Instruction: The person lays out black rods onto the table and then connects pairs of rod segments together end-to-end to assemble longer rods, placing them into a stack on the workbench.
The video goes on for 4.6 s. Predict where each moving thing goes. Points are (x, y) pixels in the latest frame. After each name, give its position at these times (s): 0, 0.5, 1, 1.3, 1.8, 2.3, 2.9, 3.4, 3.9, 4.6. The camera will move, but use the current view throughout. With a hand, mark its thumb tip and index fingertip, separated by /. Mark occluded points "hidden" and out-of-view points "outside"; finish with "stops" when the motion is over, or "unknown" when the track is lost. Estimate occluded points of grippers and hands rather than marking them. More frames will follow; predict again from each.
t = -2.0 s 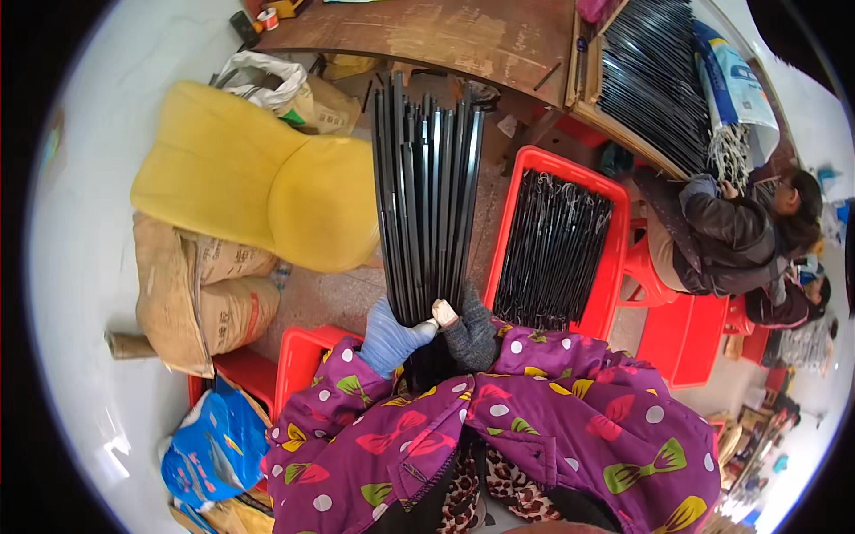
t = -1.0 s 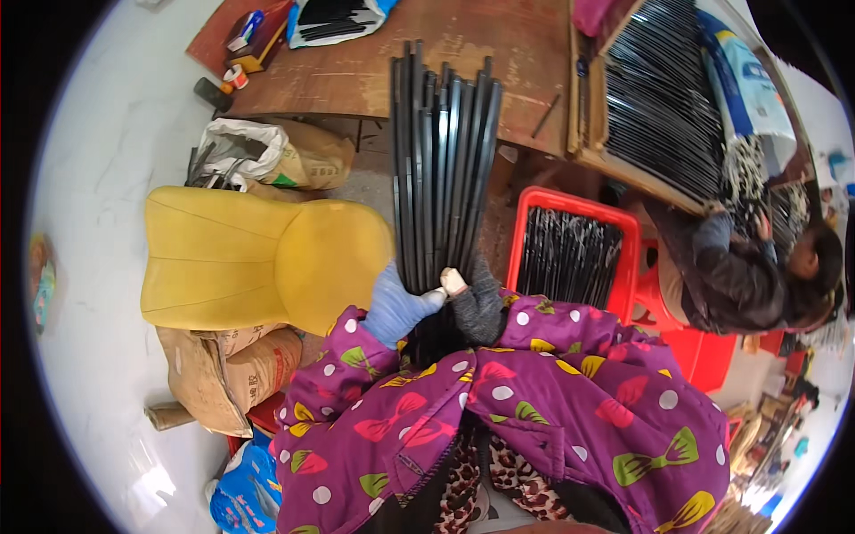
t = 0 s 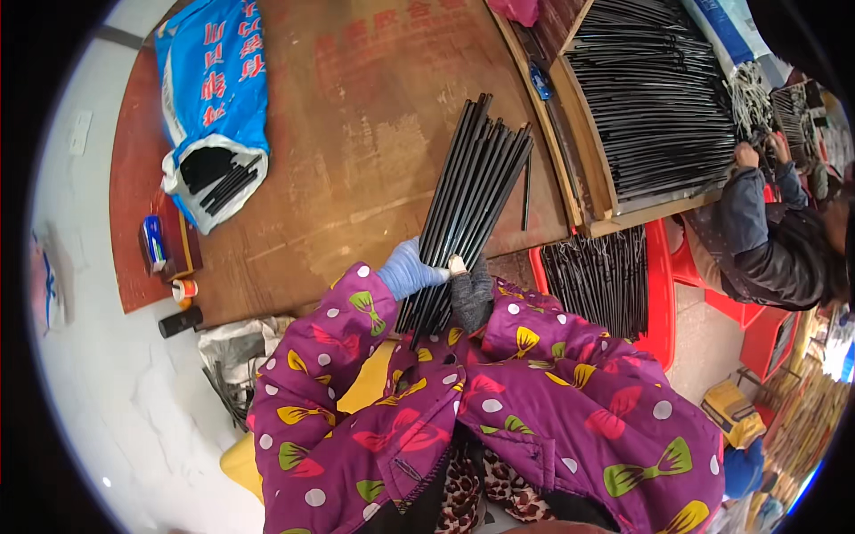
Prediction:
bundle of glossy black rods: (468, 207) (464, 142) (451, 127) (433, 121) (391, 139) stops
bunch of matte black tubes: (224, 184) (224, 184) (224, 184) (224, 184) (224, 184) (224, 184) (224, 184) (233, 183) (240, 181) (242, 198)
left hand: (456, 274)/(453, 247) (418, 200)/(427, 183) (394, 153)/(400, 125) (380, 131)/(393, 113) (327, 215)/(327, 199) (280, 252)/(276, 243) (275, 259)/(267, 247) stops
right hand: (458, 258)/(460, 244) (431, 192)/(436, 189) (457, 162)/(451, 187) (454, 149)/(456, 179) (400, 136)/(409, 148) (269, 199)/(273, 194) (212, 172)/(200, 153) (221, 167)/(211, 150) (228, 164)/(220, 148) (240, 182)/(232, 169)

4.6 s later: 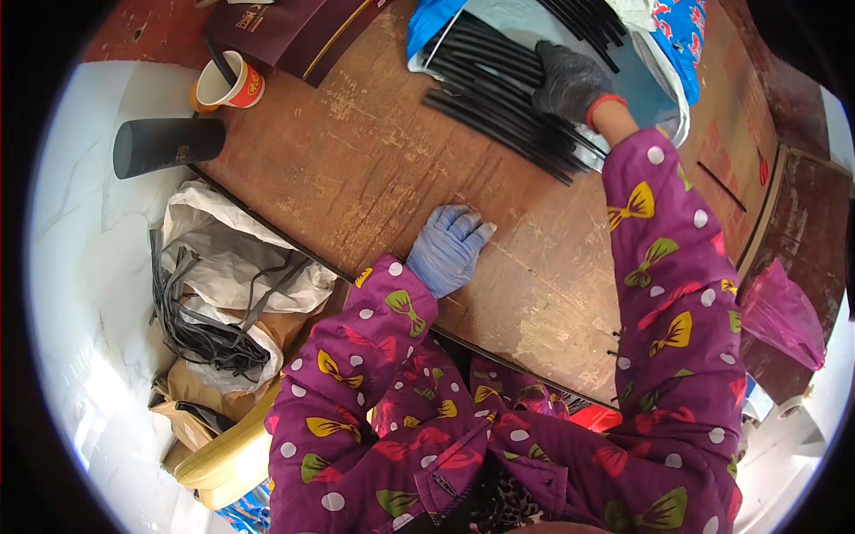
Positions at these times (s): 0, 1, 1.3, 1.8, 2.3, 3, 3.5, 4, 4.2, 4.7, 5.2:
bunch of matte black tubes: (505, 96) (474, 176) (482, 206) stops
thin glossy black rod: (723, 186) (723, 186) (723, 186) (721, 192) (674, 262) (661, 293) (667, 323) stops
right hand: (538, 86)/(542, 51) (495, 214)/(504, 161) (590, 221)/(593, 207) (713, 181)/(713, 168) (689, 280)/(684, 258) (666, 312)/(670, 293) (611, 346)/(621, 338) (596, 342)/(602, 333) stops

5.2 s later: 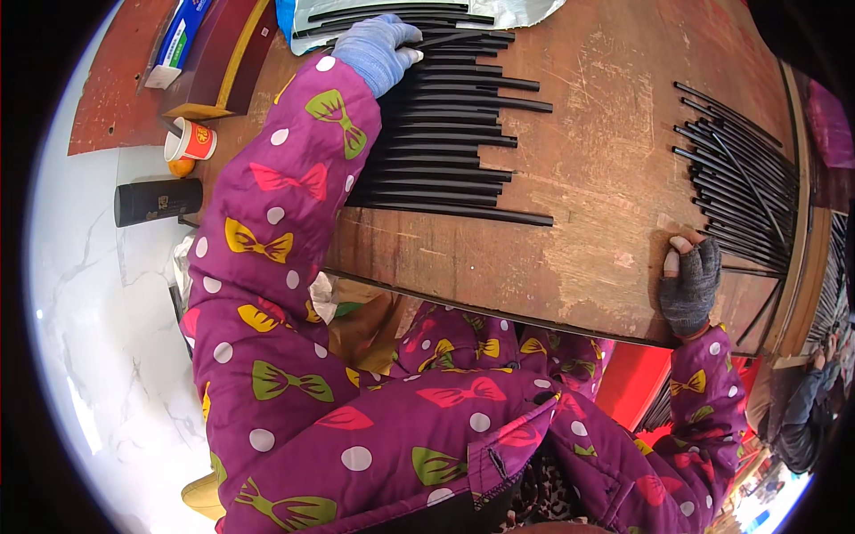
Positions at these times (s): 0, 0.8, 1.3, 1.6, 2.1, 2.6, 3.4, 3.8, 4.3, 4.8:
handful of matte black tubes: (425, 43) (431, 59) (423, 53) (421, 18) outside (397, 8) (391, 7) (236, 215) (333, 221) (353, 263)
left hand: (416, 51)/(412, 30) (422, 69)/(422, 50) (414, 75)/(412, 43) (417, 37)/(413, 12) (401, 24)/(394, 5) (397, 33)/(391, 7) (413, 14)/outside (363, 54)/(396, 39) (373, 124)/(380, 114) (414, 247)/(408, 178)

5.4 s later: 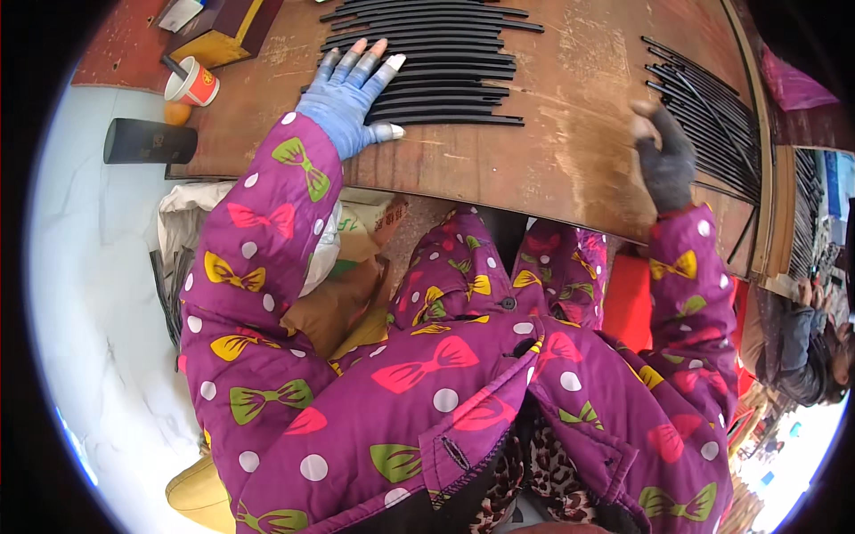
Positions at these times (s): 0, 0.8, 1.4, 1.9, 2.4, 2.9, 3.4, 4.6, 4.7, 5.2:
thin glossy black rod: (715, 120) (710, 112) (628, 163) (627, 200) (606, 210) (645, 202) (617, 223) (485, 173) (481, 178) (524, 186)
matte black tube: (441, 120) (442, 125) (459, 132) (485, 156) (508, 177) (499, 172) (535, 186) (592, 190) (589, 190) (661, 219)
left hand: (391, 124)/(400, 55) (390, 134)/(396, 108) (407, 150)/(408, 135) (431, 165)/(437, 149) (461, 182)/(461, 162) (447, 182)/(446, 163) (487, 187)/(486, 170) (420, 168)/(424, 157) (417, 168)/(419, 161) (372, 159)/(375, 165)
right hand: (642, 122)/(642, 108) (727, 139)/(727, 124) (667, 216)/(670, 191) (672, 237)/(672, 210) (631, 213)/(626, 187) (710, 215)/(704, 203) (632, 217)/(623, 203) (675, 206)/(667, 207) (675, 205)/(666, 202) (726, 236)/(721, 235)

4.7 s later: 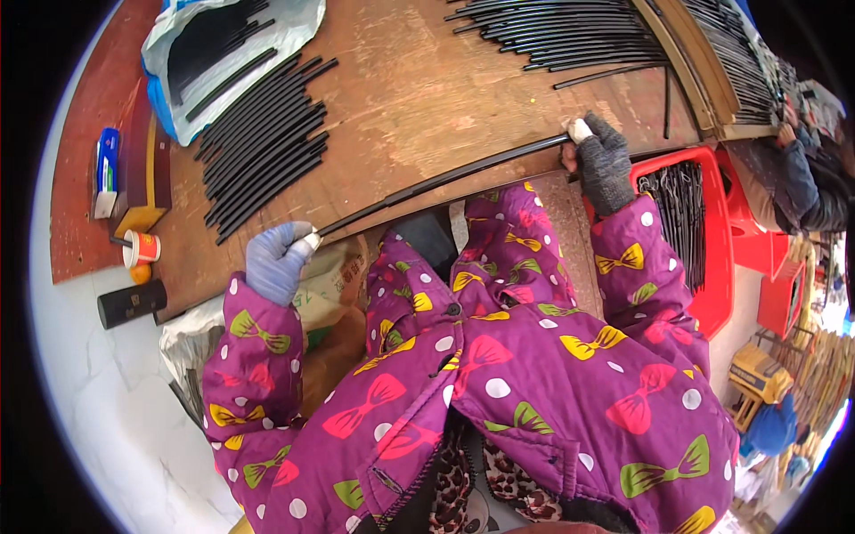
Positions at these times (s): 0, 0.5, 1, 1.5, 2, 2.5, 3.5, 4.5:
thin glossy black rod: (350, 219) (378, 207) (369, 225) stops
matte black tube: (478, 164) (564, 147) (541, 169) stops
thin glossy black rod: (608, 73) (608, 73) (608, 73) (549, 90) (454, 126) (467, 155) (509, 153) (463, 149)
matte black tube: hidden hidden (270, 203) (283, 189) (308, 183) (356, 187) (388, 195) (416, 168)
left hand: (308, 238)/(308, 230) (276, 247)/(283, 250) (281, 242)/(279, 238) (283, 212)/(276, 193) (289, 207)/(285, 186) (328, 214)/(325, 194) (349, 220)/(348, 204) (350, 210)/(344, 191)
right hand: (576, 125)/(567, 127) (661, 120)/(657, 122) (631, 92)/(631, 76) (593, 92)/(565, 72) (531, 137)/(516, 117) (535, 155)/(523, 139) (588, 111)/(585, 105) (479, 145)/(467, 135)

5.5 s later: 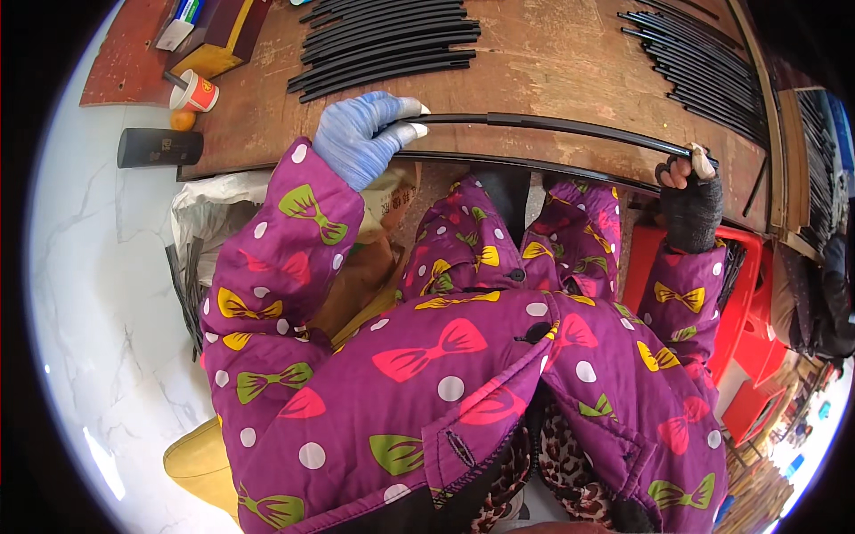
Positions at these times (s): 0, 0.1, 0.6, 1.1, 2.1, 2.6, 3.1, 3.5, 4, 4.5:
thin glossy black rod: (448, 117) (450, 114) (454, 126) (501, 126) (532, 145) (481, 123) (481, 123) (481, 123) (481, 123) hidden
matte black tube: (588, 129) (588, 128) (591, 136) (625, 153) (648, 174) (610, 147) stops
thin glossy black rod: hidden hidden hidden hidden hidden (713, 122) (672, 110) (600, 111) (621, 142) (642, 146)
matte black tube: hidden hidden hidden hidden hidden (391, 79) (407, 84) (460, 94) (501, 125) (496, 132)
left hand: (418, 129)/(421, 108) (416, 126)/(422, 103) (421, 130)/(417, 123) (363, 130)/(366, 128) (368, 145)/(368, 139) (367, 123)/(367, 115) (376, 96)/(377, 76) (418, 112)/(418, 94) (456, 127)/(463, 110) (444, 137)/(449, 123)

